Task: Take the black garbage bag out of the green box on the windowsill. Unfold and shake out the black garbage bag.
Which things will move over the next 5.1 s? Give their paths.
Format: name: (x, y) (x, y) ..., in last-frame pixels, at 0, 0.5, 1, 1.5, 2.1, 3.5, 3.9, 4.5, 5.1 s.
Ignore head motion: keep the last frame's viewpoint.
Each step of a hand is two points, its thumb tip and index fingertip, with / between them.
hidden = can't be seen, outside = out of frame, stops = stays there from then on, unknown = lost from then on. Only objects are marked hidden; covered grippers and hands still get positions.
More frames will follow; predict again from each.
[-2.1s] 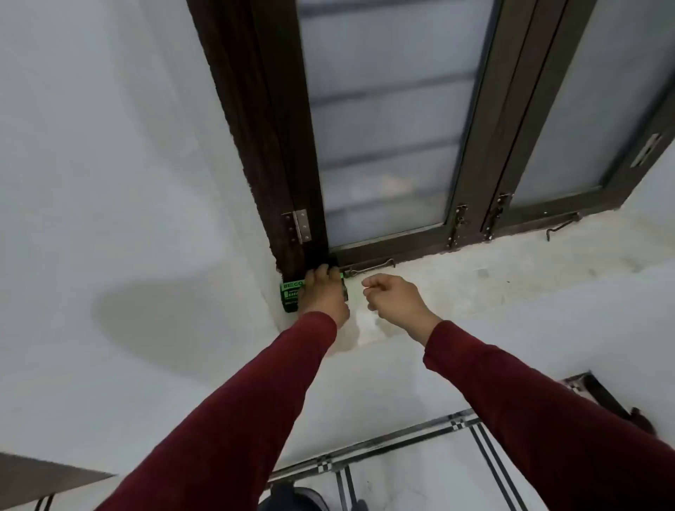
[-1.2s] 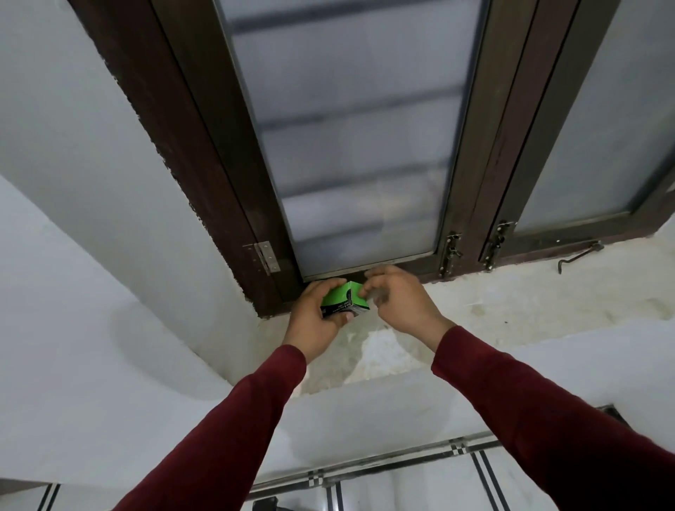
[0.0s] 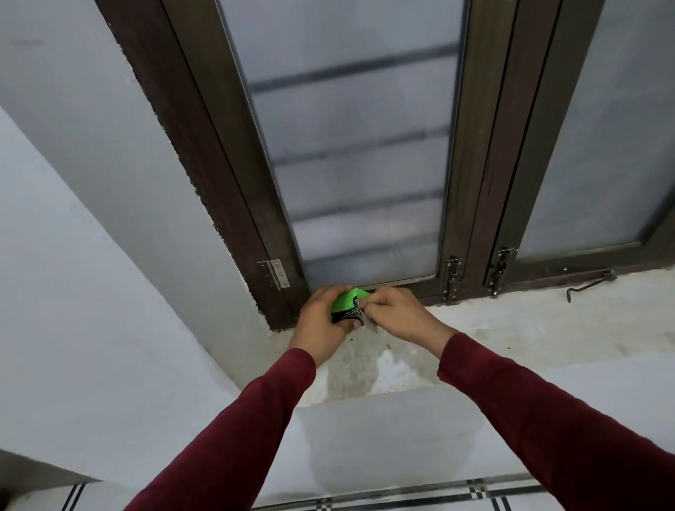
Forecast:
green garbage bag box: (347, 305) (352, 303) (357, 261) (333, 305) (336, 338) stops
black garbage bag: hidden hidden (397, 290) (407, 288) (377, 311) (388, 298) (389, 299) (386, 293) (408, 299)
left hand: (358, 324)/(350, 289) (358, 319)/(356, 282) (367, 269)/(389, 257) (339, 322)/(342, 288) (383, 297)/(384, 301) (358, 278)/(364, 274) (344, 278)/(343, 275) (290, 270)/(299, 267) (359, 299)/(345, 277)
right hand: (371, 310)/(371, 326) (376, 294)/(369, 288) (398, 282)/(382, 285) (418, 297)/(418, 291) (383, 307)/(384, 307) (405, 286)/(416, 284) (441, 299)/(437, 285) (490, 308)/(479, 291) (488, 288)/(490, 275)

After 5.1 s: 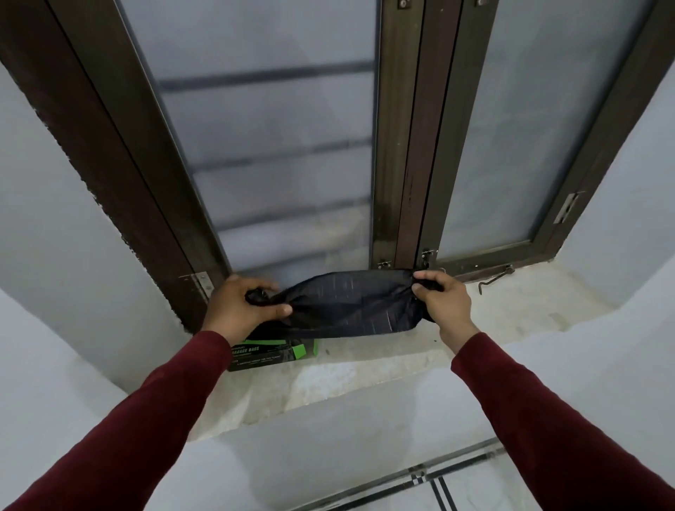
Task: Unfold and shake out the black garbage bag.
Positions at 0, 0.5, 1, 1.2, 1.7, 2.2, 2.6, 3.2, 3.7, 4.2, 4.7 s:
green garbage bag box: (266, 353) (266, 353) (266, 353) (266, 353) (273, 341) (284, 321) (288, 315) (284, 322) (280, 317) (249, 346) (249, 340)
black garbage bag: (343, 303) (336, 300) (278, 353) (228, 418) (242, 412) (245, 410) (253, 407) (251, 421) (258, 453) (246, 476) (250, 406)
left hand: (294, 307)/(279, 285) (259, 281)/(253, 284) (224, 298)/(216, 300) (238, 329)/(243, 323) (277, 363)/(274, 324) (293, 341)/(279, 313) (299, 335)/(283, 305) (295, 342)/(280, 309) (293, 338)/(277, 304) (239, 354)/(224, 329) (233, 341)/(220, 315)
right hand: (414, 287)/(415, 275) (420, 289)/(415, 277) (368, 337)/(358, 336) (333, 327)/(322, 326) (303, 344)/(297, 339) (321, 311)/(320, 306) (308, 296)/(304, 296) (296, 312)/(301, 305) (281, 319)/(288, 319) (252, 339)/(266, 351) (238, 358)/(242, 338)

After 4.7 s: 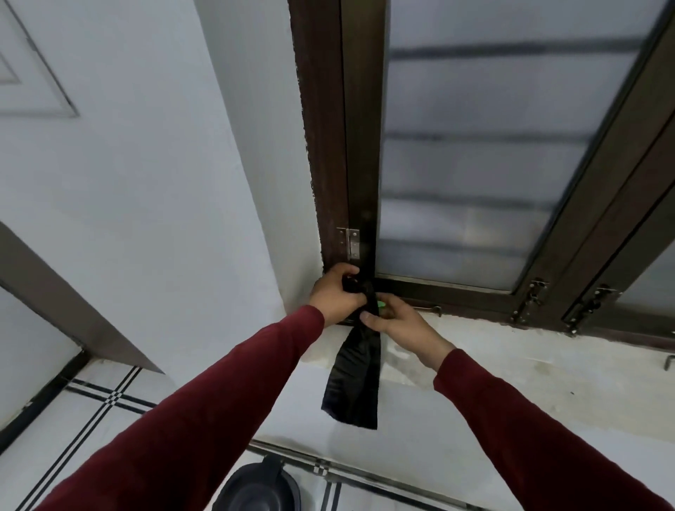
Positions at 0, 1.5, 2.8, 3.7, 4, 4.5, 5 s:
black garbage bag: (359, 358) outside outside outside outside outside outside
left hand: (362, 298)/(357, 272) outside outside outside outside outside outside
right hand: (362, 313)/(368, 299) outside/(252, 500) outside outside outside outside outside

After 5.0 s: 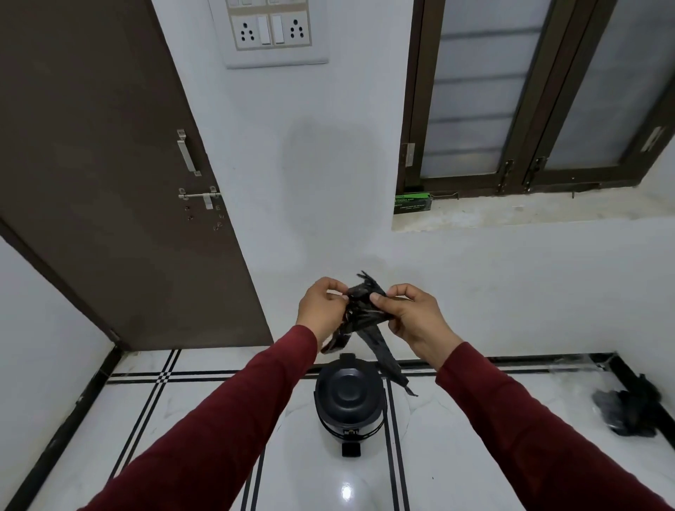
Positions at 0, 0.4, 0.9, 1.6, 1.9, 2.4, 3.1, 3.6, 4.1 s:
black garbage bag: (365, 318) (366, 320) (361, 316) (350, 327) (353, 317) (345, 371) (342, 279) (341, 253) (341, 263)
left hand: (341, 302)/(348, 292) (334, 314)/(344, 307) (311, 330)/(313, 308) (298, 318)/(316, 316) (304, 320)/(299, 302) (298, 367)/(303, 358) (296, 311)/(293, 270) (288, 296)/(291, 260) (283, 299)/(286, 272)
right hand: (370, 299)/(388, 296) (396, 307)/(391, 298) (398, 317)/(413, 282) (407, 326)/(393, 327) (399, 317)/(408, 299) (402, 374)/(398, 370) (398, 289)/(399, 256) (403, 282)/(406, 242) (410, 302)/(406, 259)

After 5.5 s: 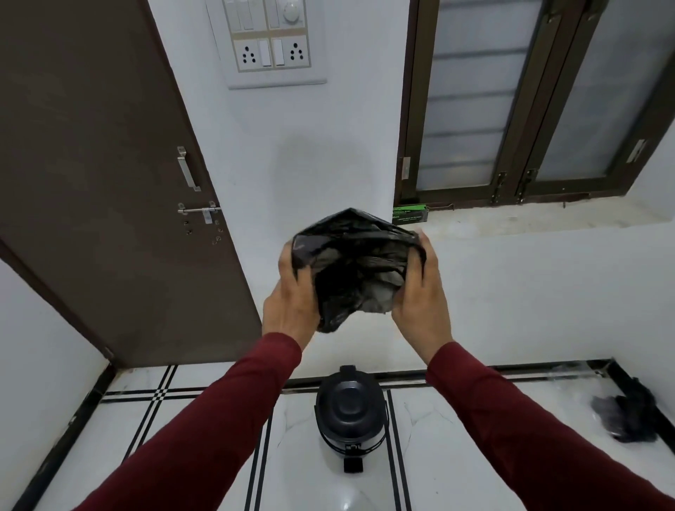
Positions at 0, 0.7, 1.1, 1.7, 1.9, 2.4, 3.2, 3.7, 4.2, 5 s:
black garbage bag: (355, 266) (354, 388) (362, 382) (358, 305) (365, 316) (358, 340) (320, 325) (313, 328) (317, 327) (328, 319)
left hand: (307, 301)/(308, 256) (304, 376)/(301, 344) (302, 361)/(307, 327) (304, 334)/(305, 308) (309, 333)/(314, 303) (317, 341)/(293, 306) (300, 306)/(285, 312) (252, 330)/(271, 310) (280, 314)/(287, 289) (273, 326)/(292, 320)
right hand: (403, 289)/(411, 242) (426, 389)/(420, 384) (432, 373)/(420, 366) (404, 326)/(402, 306) (410, 318)/(416, 302) (404, 337)/(403, 320) (350, 322)/(343, 314) (361, 329)/(356, 319) (346, 319)/(343, 296) (362, 322)/(366, 310)

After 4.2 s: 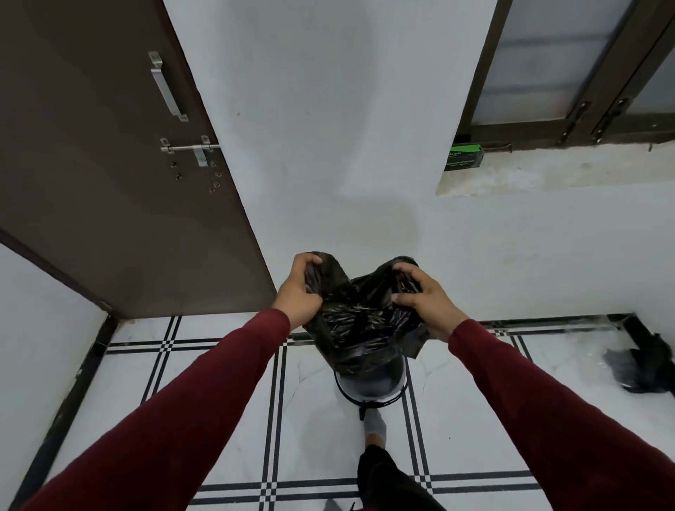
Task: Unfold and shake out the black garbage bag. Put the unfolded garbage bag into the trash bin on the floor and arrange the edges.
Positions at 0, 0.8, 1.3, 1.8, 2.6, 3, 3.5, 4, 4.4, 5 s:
black garbage bag: (362, 314) (369, 299) (361, 262) (358, 286) (371, 365) (369, 356) (370, 355) (368, 356) (370, 359) (369, 366)
left hand: (313, 298)/(322, 266) (302, 308)/(325, 299) (323, 298)/(314, 256) (309, 310)/(313, 282) (343, 364)/(346, 340) (339, 349)/(341, 332) (336, 352)/(343, 344) (341, 371)/(337, 352) (344, 385)/(337, 369) (350, 402)/(344, 386)
right hand: (396, 302)/(393, 274) (412, 303)/(415, 287) (400, 273)/(400, 252) (407, 307)/(402, 297) (397, 364)/(397, 359) (391, 348)/(395, 344) (406, 352)/(396, 351) (406, 358)/(405, 356) (403, 379)/(402, 363) (403, 385)/(397, 375)

